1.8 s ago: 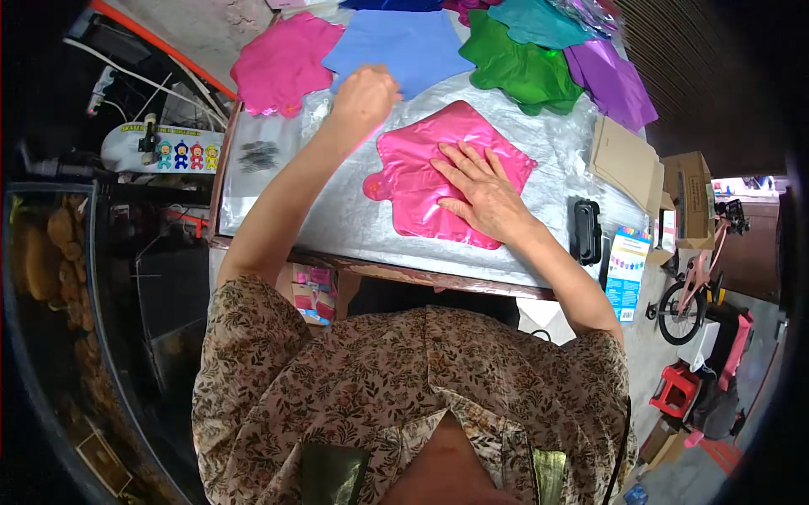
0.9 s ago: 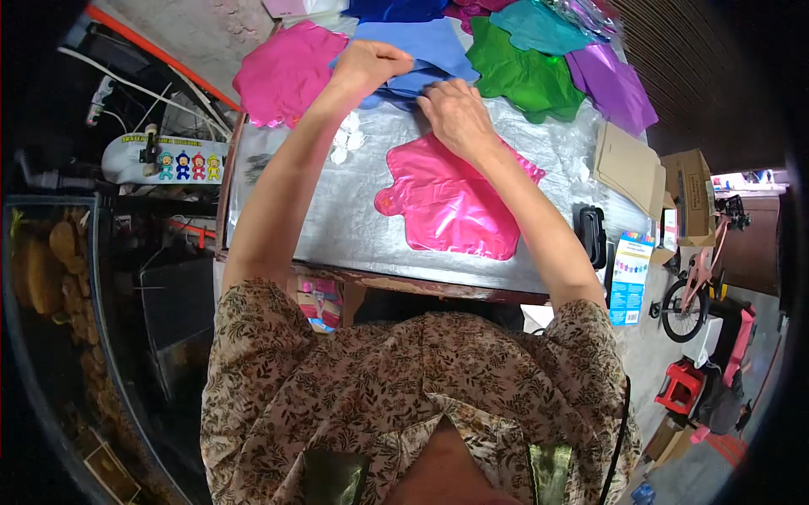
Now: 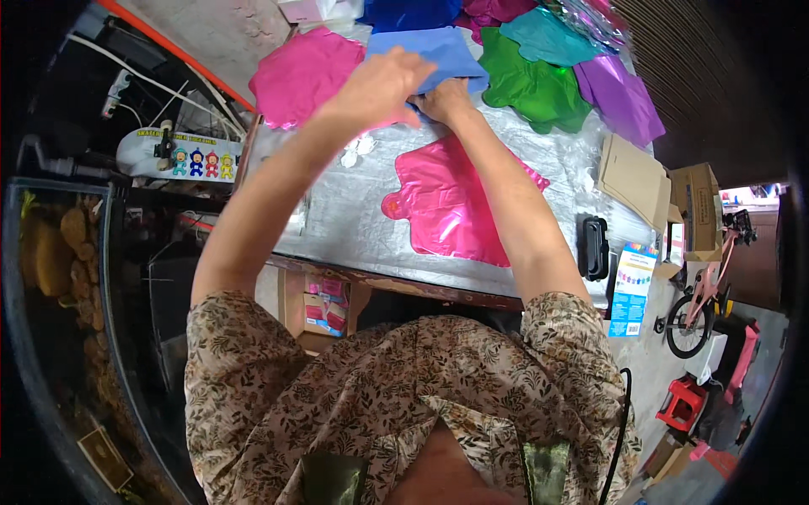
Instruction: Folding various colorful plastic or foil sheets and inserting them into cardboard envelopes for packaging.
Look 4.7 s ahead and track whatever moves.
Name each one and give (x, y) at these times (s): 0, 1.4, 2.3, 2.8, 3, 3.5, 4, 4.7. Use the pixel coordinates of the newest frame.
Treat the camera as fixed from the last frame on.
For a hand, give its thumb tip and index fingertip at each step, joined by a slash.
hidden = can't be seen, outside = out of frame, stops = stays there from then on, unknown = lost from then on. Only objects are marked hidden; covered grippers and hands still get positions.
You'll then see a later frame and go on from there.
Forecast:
light blue foil balloon sheet: (427, 53) (484, 180) (473, 187) (467, 198) stops
left hand: (422, 91)/(434, 61) (434, 242)/(450, 225) (407, 207)/(412, 182) (517, 119)/(522, 112) (522, 110)/(520, 101) (534, 101)/(518, 95) (532, 118)/(526, 102) (546, 94)/(539, 88)
right hand: (400, 91)/(413, 55) (530, 168)/(535, 176) (533, 232)/(547, 218) (570, 149)/(575, 120) (576, 151)/(577, 126) (565, 130)/(556, 106) (566, 134)/(559, 110) (549, 121)/(539, 103)

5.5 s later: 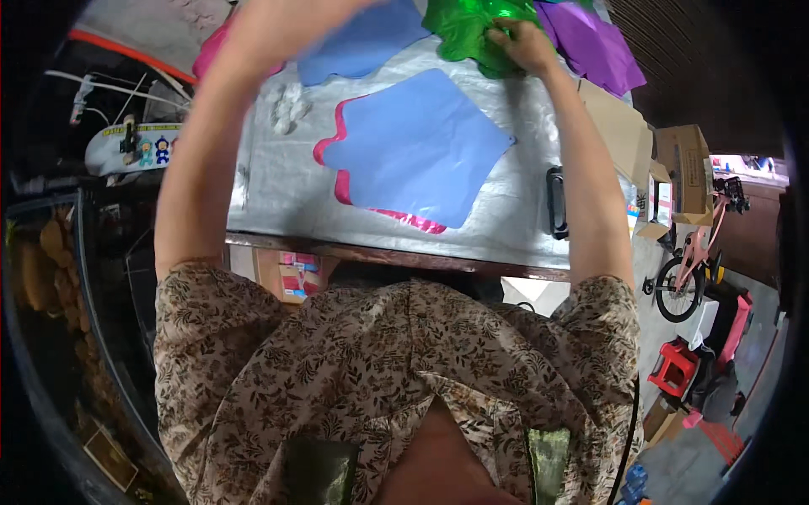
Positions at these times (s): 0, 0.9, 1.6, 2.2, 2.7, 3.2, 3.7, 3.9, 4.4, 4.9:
green foil balloon sheet: (474, 18) (432, 139) (446, 166) stops
purple foil balloon sheet: (602, 51) (602, 51) (602, 51) (604, 50) (604, 55) (602, 50) (597, 50) (598, 52) (627, 46) (593, 37)
left hand: outside (361, 193)/(363, 147) (599, 81)/(599, 73) (592, 76)/(594, 72) (600, 65)/(592, 58) (604, 61)/(591, 57) (600, 56)/(591, 47) (598, 50)/(591, 41) (630, 32)/(632, 30) outside
right hand: (498, 38)/(505, 22) (467, 209)/(474, 175) (645, 179)/(653, 160) (644, 181)/(647, 165) (641, 149)/(640, 133) (618, 83)/(615, 68) (625, 77)/(622, 68) (613, 88)/(612, 92) (580, 66)/(591, 52) (621, 48)/(601, 46)

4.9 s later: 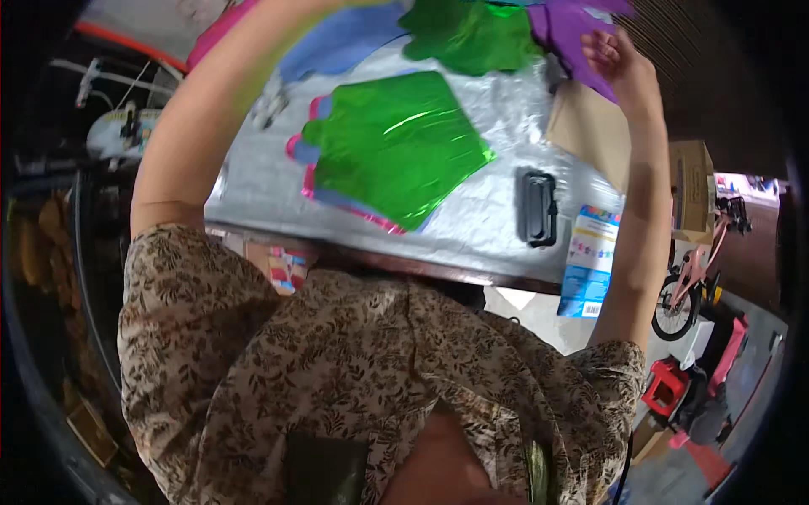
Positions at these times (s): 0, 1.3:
purple foil balloon sheet: (575, 10) (471, 151)
left hand: outside (374, 153)/(385, 112)
right hand: (621, 44)/(599, 42) (532, 184)/(534, 174)

